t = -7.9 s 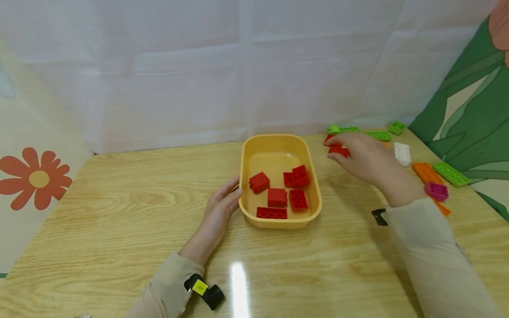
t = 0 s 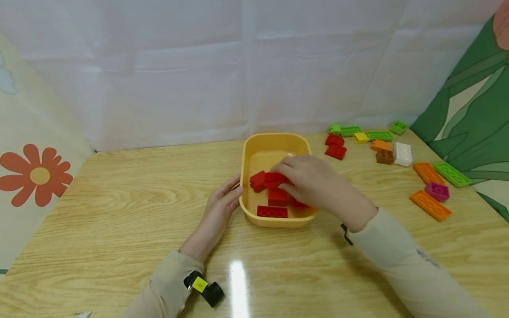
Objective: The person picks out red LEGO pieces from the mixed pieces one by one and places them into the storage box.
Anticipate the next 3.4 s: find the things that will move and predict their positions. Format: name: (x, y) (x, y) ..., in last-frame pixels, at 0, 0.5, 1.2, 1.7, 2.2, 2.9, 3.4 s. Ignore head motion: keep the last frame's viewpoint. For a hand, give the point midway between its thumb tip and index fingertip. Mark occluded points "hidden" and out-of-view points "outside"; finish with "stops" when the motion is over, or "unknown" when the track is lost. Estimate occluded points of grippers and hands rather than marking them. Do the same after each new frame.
right hand: (287, 182) (285, 185) (286, 186) (286, 185) (285, 185) (298, 169) (323, 149)

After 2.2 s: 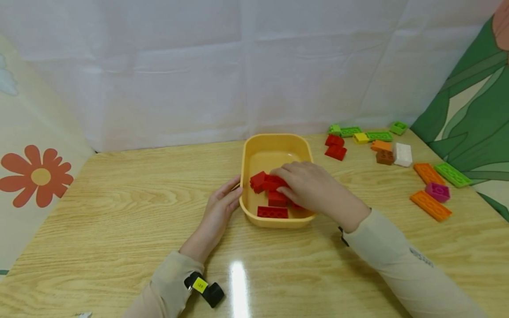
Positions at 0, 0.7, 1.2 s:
right hand: (285, 185) (298, 169) (323, 149)

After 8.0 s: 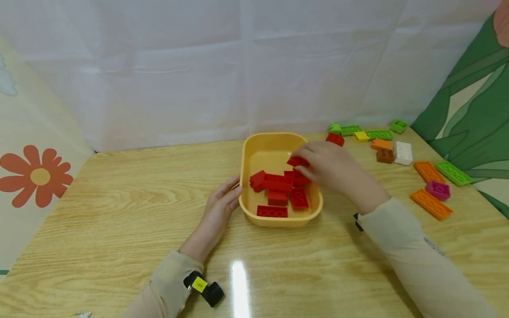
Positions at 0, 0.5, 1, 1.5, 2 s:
flat red LEGO piece: (298, 162) (295, 167) (293, 168) (264, 167) (264, 167)

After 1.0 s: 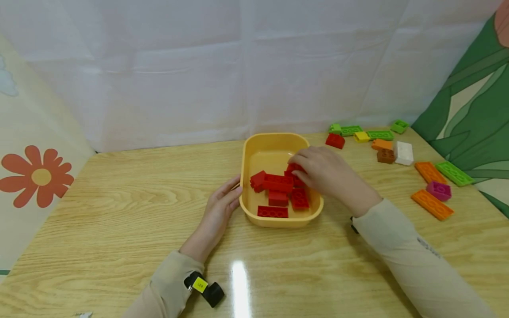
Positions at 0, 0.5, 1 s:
flat red LEGO piece: (293, 168) (265, 167) (265, 167)
right hand: (302, 170) (302, 169) (313, 158)

